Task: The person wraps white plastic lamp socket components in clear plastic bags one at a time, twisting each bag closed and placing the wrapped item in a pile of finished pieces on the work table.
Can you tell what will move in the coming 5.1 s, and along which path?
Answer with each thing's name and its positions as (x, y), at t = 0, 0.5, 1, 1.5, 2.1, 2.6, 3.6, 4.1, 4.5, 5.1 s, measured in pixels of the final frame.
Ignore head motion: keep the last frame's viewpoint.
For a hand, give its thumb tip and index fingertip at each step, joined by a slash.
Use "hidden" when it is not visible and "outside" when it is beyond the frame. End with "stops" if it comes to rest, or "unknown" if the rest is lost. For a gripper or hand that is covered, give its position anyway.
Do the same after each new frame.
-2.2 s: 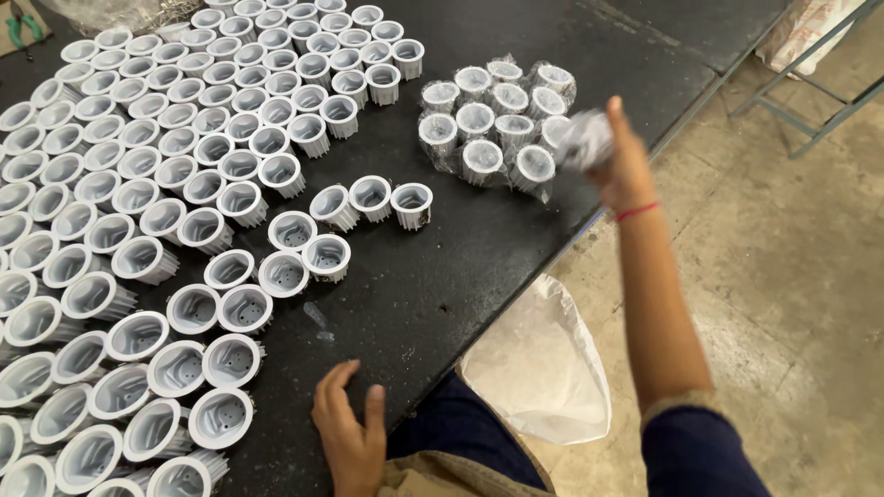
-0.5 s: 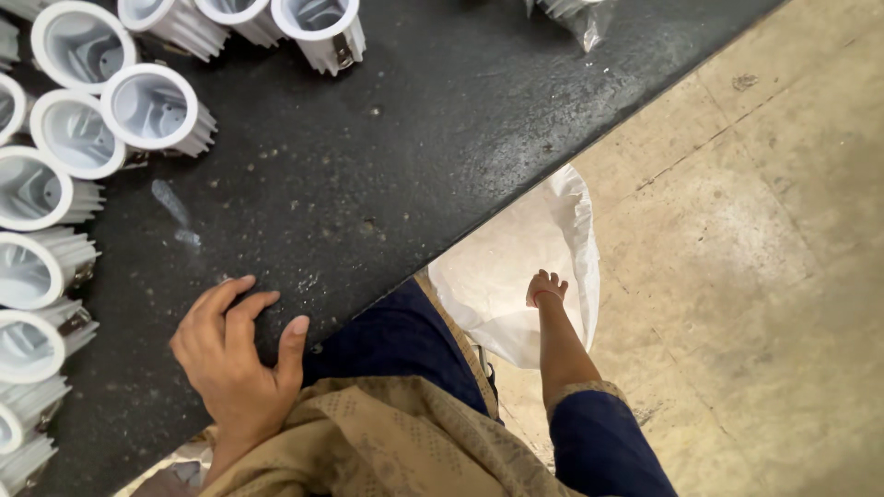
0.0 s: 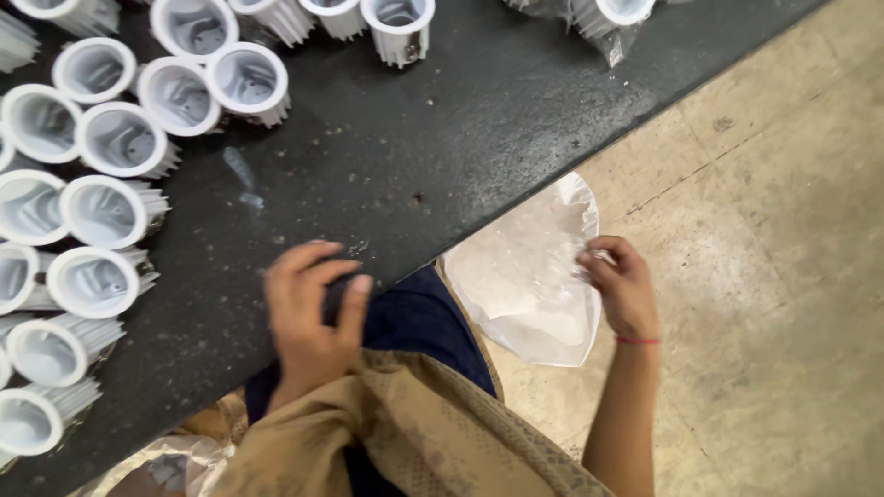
white lamp socket: (398, 22) (398, 22) (398, 22) (398, 22) (398, 22) (398, 22) (398, 22) (379, 199) (312, 247) (250, 294)
clear plastic bag: (564, 269) (375, 310) (138, 443) (89, 460) (126, 392) (158, 361) (174, 353) (167, 349) (158, 368) (111, 391)
left hand: (363, 279)/(349, 265) (280, 334)/(282, 323) outside/(29, 365) (104, 393)/(132, 391) (82, 423)/(51, 383) (149, 405)/(103, 384) (120, 380)/(111, 361) (106, 385)/(88, 332) (117, 398)/(88, 331) (12, 471)/(72, 332)
right hand: (587, 260)/(591, 247) (465, 283)/(474, 272) (104, 313)/(92, 311) outside/(79, 491) (38, 435)/(4, 322) (206, 327)/(190, 278) (280, 148)/(281, 106) (306, 236)/(307, 238) (221, 317)/(229, 317) outside

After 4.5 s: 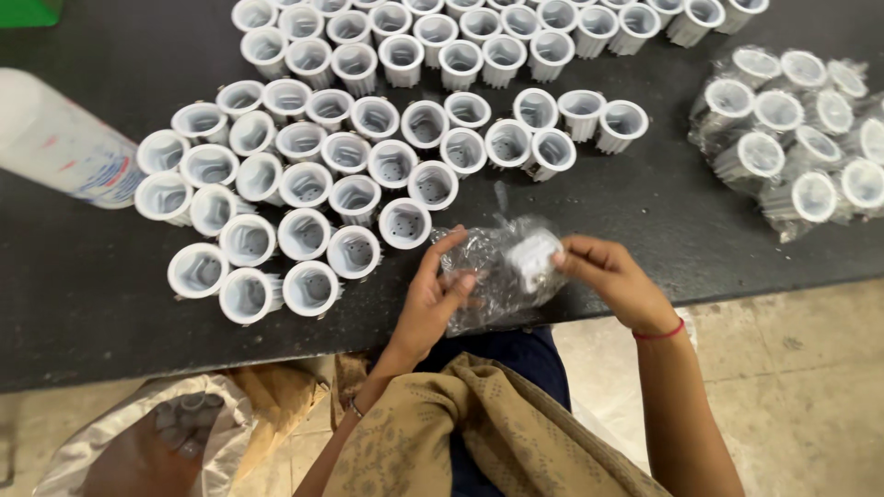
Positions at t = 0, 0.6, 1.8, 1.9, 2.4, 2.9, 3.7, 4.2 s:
white lamp socket: (533, 258) (489, 270) (487, 275) (474, 269) (491, 271) (485, 261) (485, 267) (563, 218)
clear plastic bag: (497, 273) (506, 265) (502, 258) (491, 249) (501, 263) (508, 248) (480, 264) (558, 215)
left hand: (470, 278)/(462, 233) (457, 281)/(464, 228) (455, 280)/(485, 241) (443, 275)/(470, 233) (448, 281)/(486, 245) (487, 291)/(477, 238) (476, 296)/(473, 243) (505, 283)/(487, 224)
right hand: (559, 260)/(546, 265) (542, 337)/(577, 191) (533, 282)/(548, 191) (514, 324)/(564, 171) (506, 266)/(508, 260) (512, 268)/(514, 236) (482, 312)/(481, 283) (568, 255)/(579, 228)

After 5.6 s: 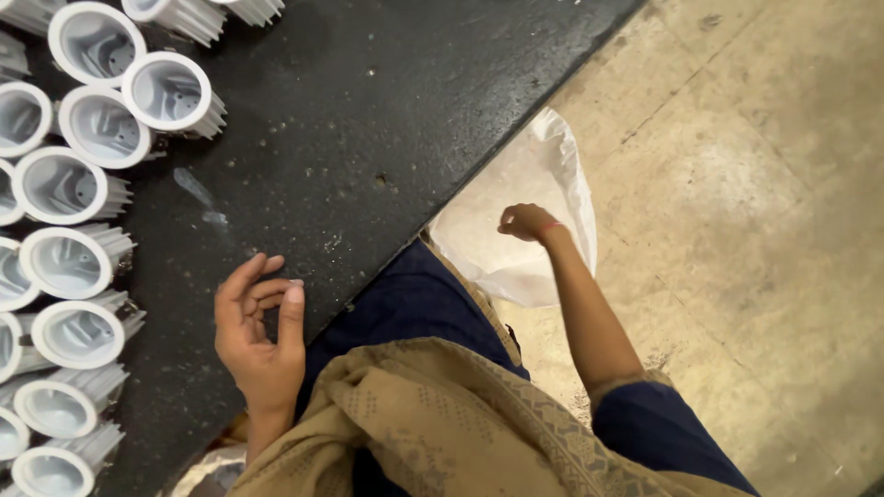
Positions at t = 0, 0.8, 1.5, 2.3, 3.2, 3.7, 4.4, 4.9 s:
white lamp socket: (170, 94) (170, 94) (170, 94) (170, 94) (170, 94) (170, 94) (170, 94) (200, 118)
clear plastic bag: hidden hidden (392, 322) (146, 481) (167, 435) (181, 414) (78, 482) outside
left hand: (295, 286)/(259, 257) (345, 250)/(325, 219) (356, 398)/(322, 327) outside/(6, 478) (226, 401)/(232, 361) (131, 432)/(118, 418) (147, 485)/(67, 477) (127, 468)/(100, 465)
right hand: (497, 231)/(501, 227) (475, 200)/(479, 189) (450, 262)/(475, 245) (129, 393)/(129, 417) outside (227, 464)/(154, 431) (234, 446)/(115, 419) (119, 255)/(63, 237)

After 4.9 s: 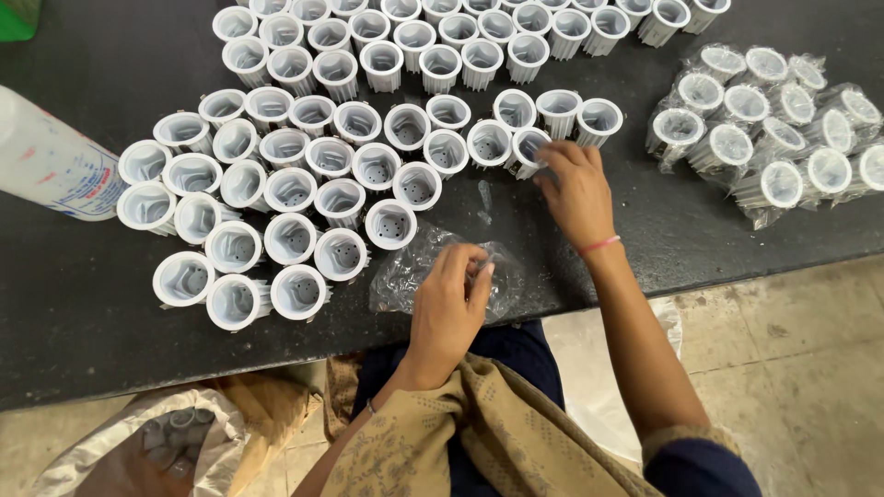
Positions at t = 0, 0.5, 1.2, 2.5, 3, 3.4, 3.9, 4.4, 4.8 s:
white lamp socket: (529, 150) (539, 292) (509, 274) (457, 273) (481, 302) (464, 267) (476, 280) (470, 266) (607, 101)
clear plastic bag: (435, 272) (436, 262) (472, 278) (481, 273) (482, 285) (458, 274) (462, 286) (465, 262) (623, 92)
left hand: (490, 269)/(480, 258) (511, 259)/(498, 259) (552, 304)/(542, 295) (410, 257)/(443, 241) (456, 277)/(462, 250) (438, 269)/(447, 244) (458, 288)/(460, 261) (465, 272)/(464, 246) (505, 268)/(482, 224)
right hand: (541, 176)/(538, 153) (569, 287)/(555, 283) (529, 285)/(524, 280) (560, 321)/(588, 199) (479, 293)/(478, 250) (494, 282)/(480, 253) (492, 279)/(477, 264) (486, 295)/(479, 275) (607, 136)/(609, 118)

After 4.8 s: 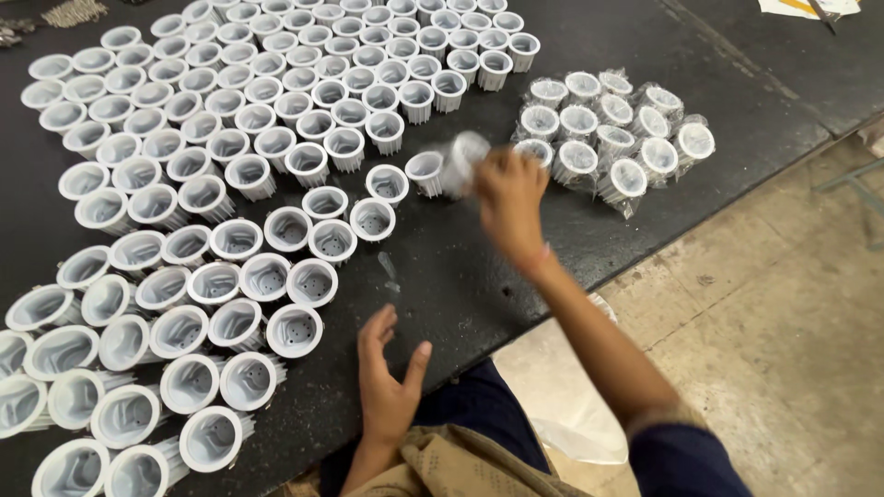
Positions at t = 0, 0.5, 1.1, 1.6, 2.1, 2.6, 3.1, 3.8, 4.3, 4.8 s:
white lamp socket: (464, 162) (514, 83) hidden hidden hidden hidden hidden (503, 115) stops
clear plastic bag: (460, 163) (512, 84) hidden hidden hidden hidden hidden (501, 119) stops
clear plastic bag: hidden hidden hidden hidden hidden (613, 346) (481, 320) (408, 337) (406, 355) (404, 333)
left hand: (424, 343)/(388, 308) (433, 326)/(418, 305) (462, 308)/(453, 288) (495, 288)/(493, 271) (495, 282)/(494, 265) (511, 300)/(499, 274) (442, 305)/(450, 292) (347, 352)/(326, 330) (445, 358)/(433, 340) (455, 347)/(443, 347)
right hand: (474, 191)/(469, 176) (503, 82)/(512, 61) (595, 339)/(585, 343) (535, 357)/(528, 337) (529, 342)/(531, 327) (631, 321)/(638, 315) (531, 281)/(539, 265) (478, 307)/(474, 307) (470, 310)/(470, 311) (476, 298)/(475, 301)

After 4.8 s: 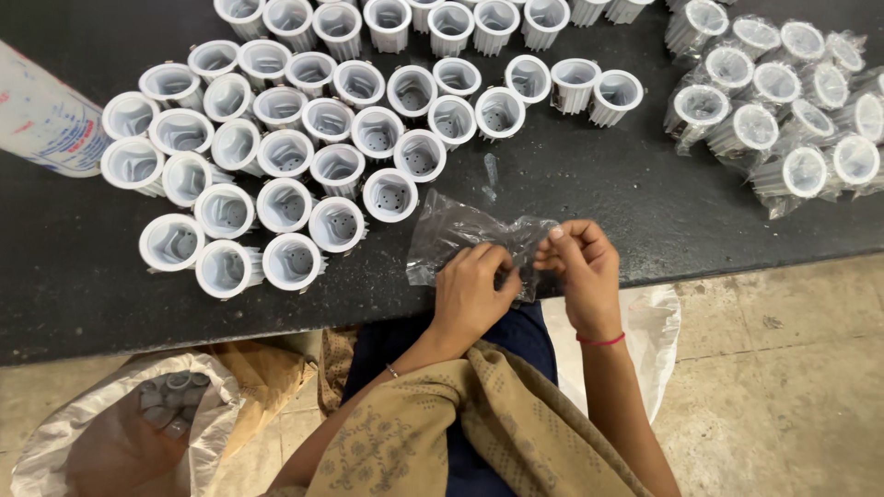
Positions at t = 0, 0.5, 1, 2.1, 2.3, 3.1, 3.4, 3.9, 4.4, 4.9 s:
white lamp socket: (391, 195) (391, 195) (391, 195) (391, 195) (391, 195) (452, 207) (453, 229) (471, 225) (444, 244) (459, 240)
clear plastic bag: (470, 237) (491, 230) (469, 223) (441, 259) (396, 249) (306, 214) (394, 219) (446, 238) (482, 264) (496, 243)
left hand: (517, 272)/(506, 267) (491, 260)/(489, 261) (522, 320)/(509, 316) (414, 246)/(422, 192) (354, 225)/(353, 176) (244, 200)/(243, 171) (356, 200)/(330, 153) (312, 282)/(379, 182) (453, 264)/(445, 224) (440, 236)/(446, 211)
right hand: (559, 232)/(557, 235) (582, 244)/(592, 236) (496, 286)/(490, 215) (424, 309)/(407, 258) (412, 331)/(400, 263) (465, 217)/(458, 208) (471, 235)/(460, 234) (495, 238)/(477, 212) (465, 280)/(462, 263) (507, 325)/(534, 188)

